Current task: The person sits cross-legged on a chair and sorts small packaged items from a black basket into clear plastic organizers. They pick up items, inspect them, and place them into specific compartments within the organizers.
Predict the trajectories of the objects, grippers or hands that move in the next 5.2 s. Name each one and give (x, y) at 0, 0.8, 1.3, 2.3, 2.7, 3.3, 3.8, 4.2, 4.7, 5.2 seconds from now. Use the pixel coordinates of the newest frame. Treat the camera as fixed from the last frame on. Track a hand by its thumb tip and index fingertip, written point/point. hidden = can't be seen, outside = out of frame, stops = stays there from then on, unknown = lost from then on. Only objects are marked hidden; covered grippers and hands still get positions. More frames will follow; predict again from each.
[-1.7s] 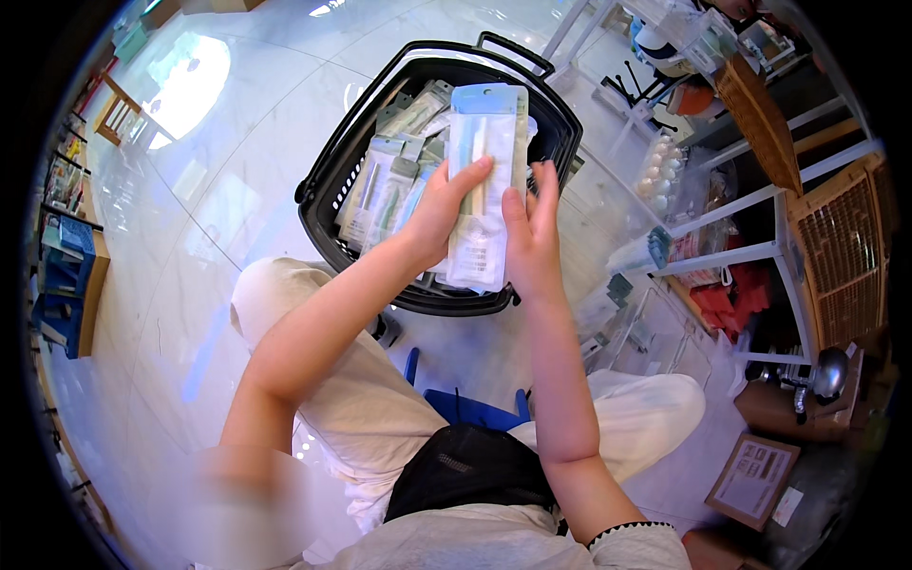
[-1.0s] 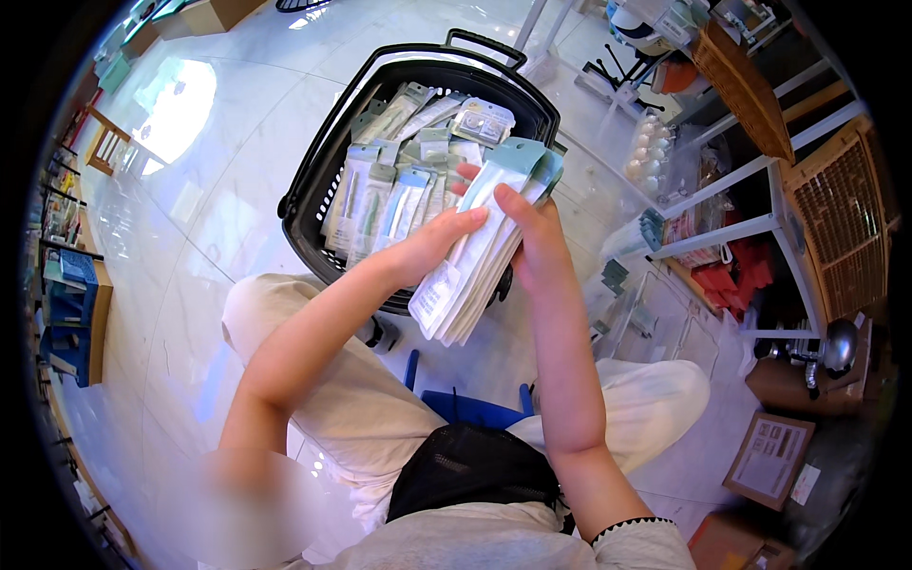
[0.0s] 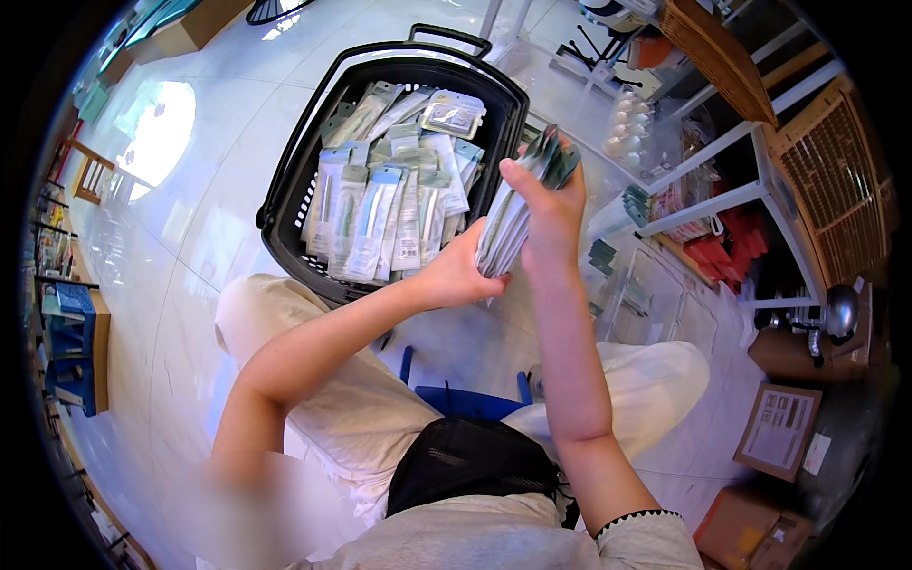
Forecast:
stack of blue-topped razor packets: (520, 202) (622, 175) (595, 189) (598, 188) (592, 188) (584, 194) (590, 193) (599, 196) stops
left hand: (508, 281)/(506, 236) (593, 181)/(580, 164) (573, 186)/(570, 200) (586, 178)/(582, 174) (578, 193)/(566, 176) (567, 213)/(556, 194) (575, 218)/(558, 202) (582, 220)/(573, 201) (581, 218)/(571, 200) (582, 228)/(571, 200)
right hand: (503, 167)/(543, 139) (595, 185)/(608, 166) (567, 213)/(571, 202) (570, 208)/(584, 204) (569, 209)/(576, 209) (610, 215)/(635, 207) (609, 204)/(615, 201) (620, 211)/(616, 206) (601, 209)/(619, 205) (603, 213)/(614, 206)

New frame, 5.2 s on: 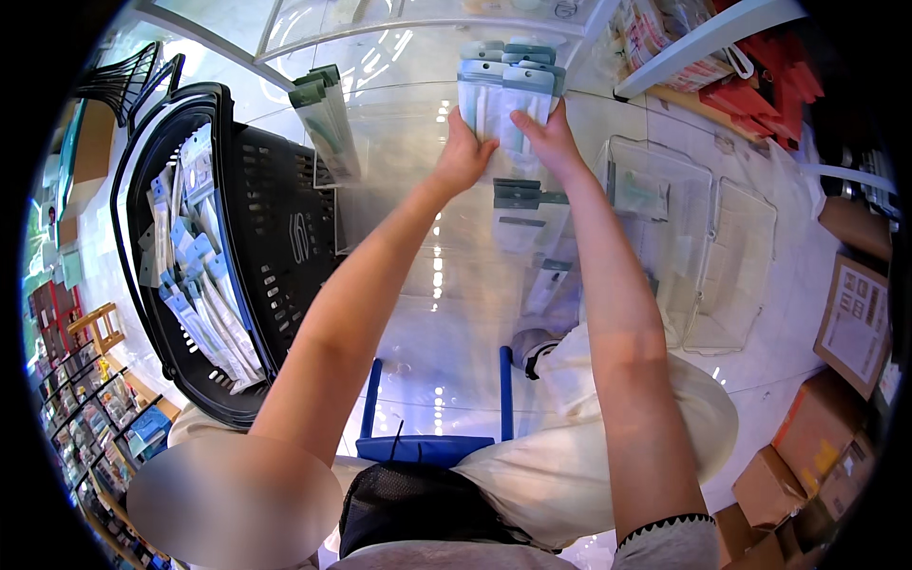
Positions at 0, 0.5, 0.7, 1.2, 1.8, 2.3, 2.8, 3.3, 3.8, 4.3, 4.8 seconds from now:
black shopping basket: (219, 256) (219, 256) (219, 256) (219, 256) (242, 254) (238, 276) (238, 267) (233, 270) (204, 253) stops
bunch of assorted razor packets: hidden (162, 222) (162, 222) (162, 222) (162, 222) (171, 218) (163, 221) (104, 278) (132, 342) (140, 327) (167, 333)
gray-topped slim tool packet: hidden hidden hidden hidden hidden hidden hidden (136, 267) (190, 364) (177, 336) (397, 363)
left hand: (499, 143)/(466, 108) (480, 160)/(447, 134) (462, 188)/(440, 160) unknown
right hand: (511, 112)/(537, 84) (564, 108)/(582, 94) (598, 110)/(611, 100) (390, 237)/(412, 171) (329, 396)/(312, 383) (323, 436)/(302, 422) (319, 433)/(301, 420) (306, 437)/(287, 416) (177, 362)/(191, 355) (231, 391)/(198, 346) (406, 404)/(426, 385)

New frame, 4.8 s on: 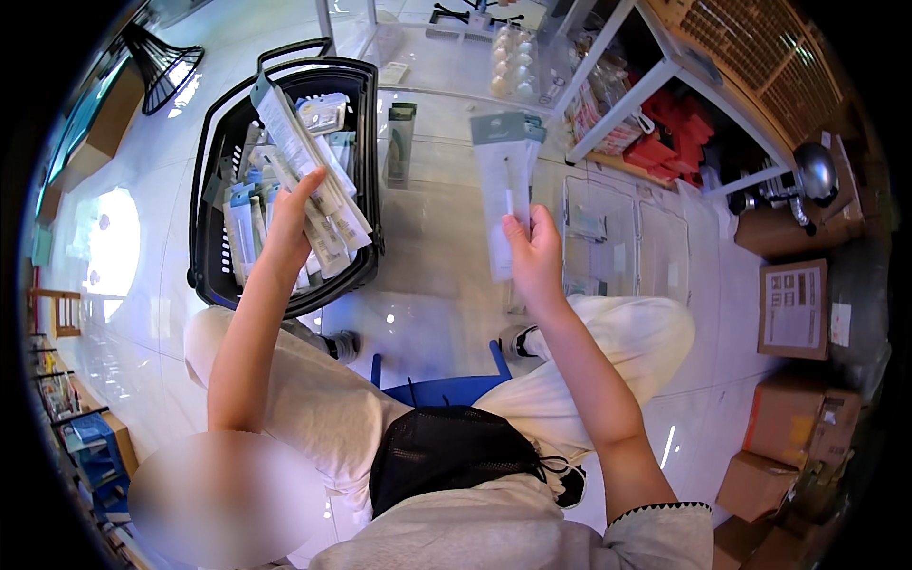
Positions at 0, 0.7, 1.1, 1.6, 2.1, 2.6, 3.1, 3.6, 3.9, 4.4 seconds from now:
bunch of assorted razor packets: (311, 178) (340, 215) (373, 206) (431, 212) (437, 251) (444, 263) (460, 276) (429, 240) (411, 223) (421, 227)
gray-topped slim tool packet: (504, 195) (489, 218) (488, 277) (494, 285) hidden hidden hidden hidden hidden hidden
small blue-and-white razor packet: hidden hidden hidden hidden hidden (461, 268) (484, 269) (476, 270) (473, 242) (537, 246)
curved green razor packet: hidden hidden hidden hidden hidden hidden hidden (461, 230) (431, 245) (434, 250)
left hand: (322, 171)/(331, 170) (355, 224)/(367, 212) (385, 241)/(395, 226) (424, 249)/(427, 246) (449, 266)/(446, 264) (462, 283)/(464, 273) (473, 282)/(487, 280) (459, 267)/(460, 259) (435, 240)/(434, 236) (437, 236)/(434, 240)
right hand: (504, 221)/(510, 219) (483, 216)/(488, 220) (474, 263)/(479, 272) (494, 282)/(498, 285) (493, 245)/(483, 256) (465, 274)/(460, 268) (482, 275)/(482, 271) (470, 247)/(477, 239) (476, 232)/(479, 231) (535, 249)/(537, 240)

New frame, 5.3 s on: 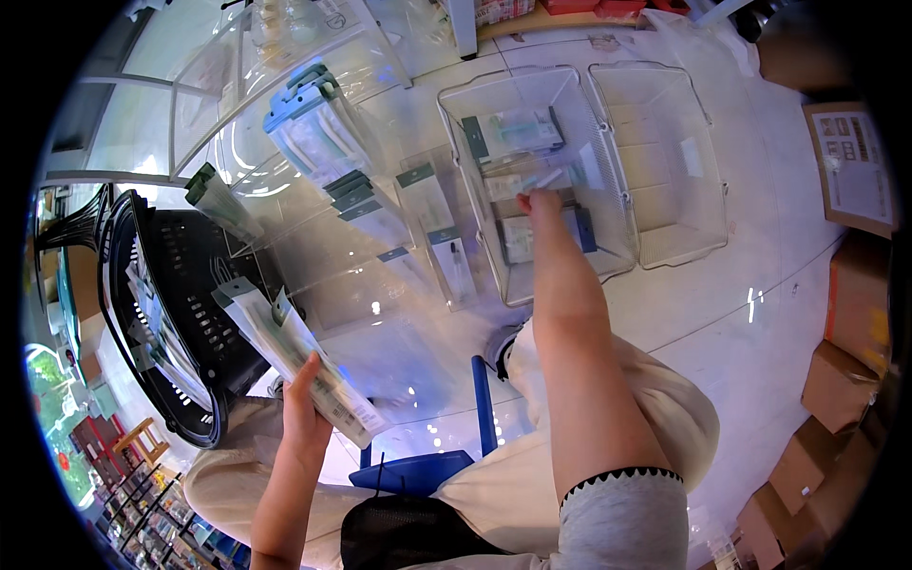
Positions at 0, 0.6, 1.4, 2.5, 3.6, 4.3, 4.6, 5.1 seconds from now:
bunch of assorted razor packets: (292, 356) (308, 340) (502, 141) (521, 171) (234, 344) (230, 342) (189, 333) (197, 344)
small blue-and-white razor packet: (530, 182) (531, 190) (620, 137) (625, 133) hidden hidden hidden hidden
curved green razor packet: (325, 363) (345, 344) (548, 161) (569, 185) (278, 182) (266, 176) (257, 163) (251, 174)
twin razor packet: hidden hidden hidden hidden hidden hidden (189, 324) (201, 343)
left hand: (311, 352)/(318, 353) (333, 339)/(337, 326) (537, 162)/(527, 155) (553, 189)/(551, 195) (238, 359)/(255, 343) (240, 396)/(250, 376) (195, 363)/(215, 346) (220, 386)/(234, 363)
right hand: (531, 189)/(530, 188) (534, 181)/(532, 186) (627, 141)/(625, 140) (568, 210)/(572, 198) (402, 122)/(425, 109) (285, 175)/(292, 176) (289, 167)/(304, 158) (190, 338)/(209, 335)

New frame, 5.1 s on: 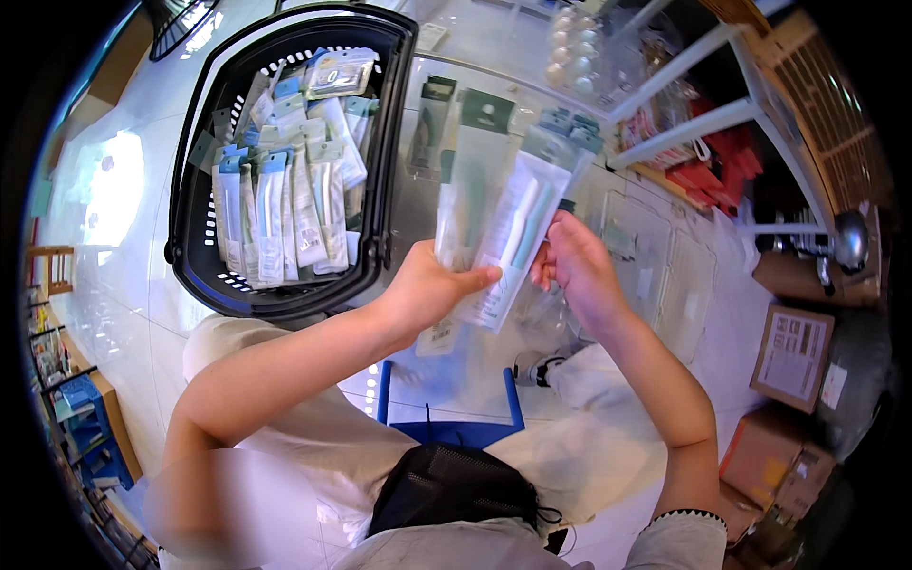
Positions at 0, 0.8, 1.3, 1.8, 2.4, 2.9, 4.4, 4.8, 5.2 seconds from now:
bunch of assorted razor packets: (467, 221) (383, 199) (325, 151) (345, 137) (385, 181) (436, 289) (481, 261) (476, 234) (464, 230)
twin razor packet: (516, 231) (574, 172) (499, 147) (505, 144) stops
curved green razor packet: (476, 178) (402, 169) (342, 116) (364, 108) (434, 146) (542, 300) (518, 295) (533, 286) (531, 285)
left hand: (499, 274)/(491, 263) (402, 199)/(412, 183) (332, 139)/(345, 143) (356, 124)/(365, 134) (428, 179)/(424, 176) (460, 271)/(476, 273) (467, 235)/(478, 224) (419, 195)/(445, 184) (401, 191)/(422, 177)
right hand: (550, 227)/(528, 232) (575, 173)/(571, 177) (495, 147)/(495, 150) (509, 148)/(510, 150) (478, 147)/(471, 147) (550, 294)/(545, 280) (507, 268)/(500, 247) (523, 261)/(518, 239) (520, 262)/(515, 240)

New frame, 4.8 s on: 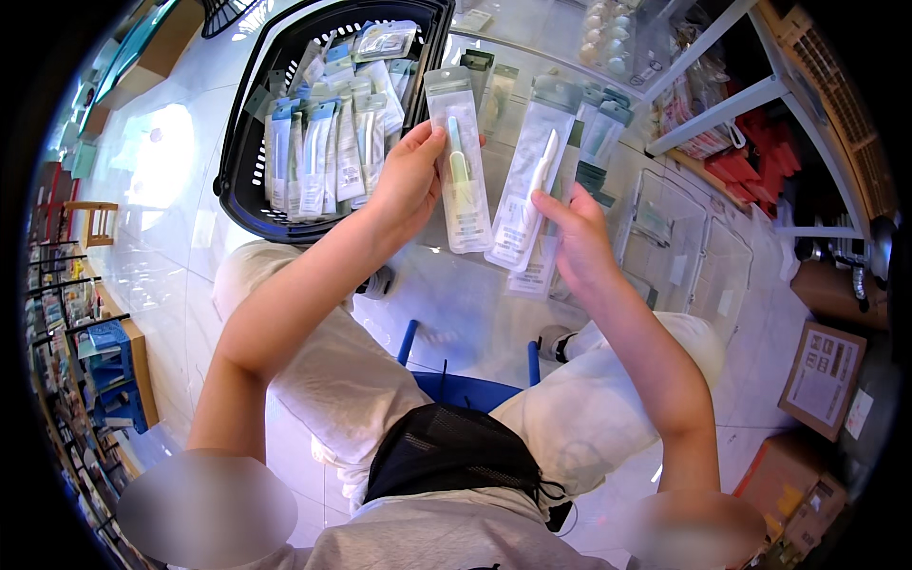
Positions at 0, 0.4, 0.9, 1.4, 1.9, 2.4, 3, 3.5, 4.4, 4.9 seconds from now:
bunch of assorted razor packets: (494, 168) (483, 163) (487, 194) (485, 176) (414, 108) (337, 80) (333, 68) (329, 68) (344, 70) (337, 62)
curved green razor packet: (497, 94) (497, 94) (497, 94) (497, 94) (497, 94) (497, 94) (501, 96) (483, 88) (469, 93) (435, 62)
curved green razor packet: (549, 221) (544, 218) (548, 224) (550, 213) (543, 211) (528, 89) (502, 99) (484, 89) (470, 93) (435, 64)
left hand: (444, 130)/(469, 124) (428, 127)/(449, 120) (497, 197)/(502, 188) (497, 179)/(493, 173) (424, 96)/(429, 86) (340, 58)/(353, 51) (332, 47)/(347, 45) (331, 46)/(341, 45) (345, 44)/(360, 43) (335, 41)/(354, 38)
right hand: (537, 193)/(536, 177) (533, 192)/(532, 177) (511, 212)/(514, 194) (543, 202)/(537, 171) (554, 188)/(585, 164) (535, 87)/(541, 94) (498, 116)/(515, 120) (478, 111)/(487, 112) (474, 121)/(485, 128) (390, 172)/(408, 157)

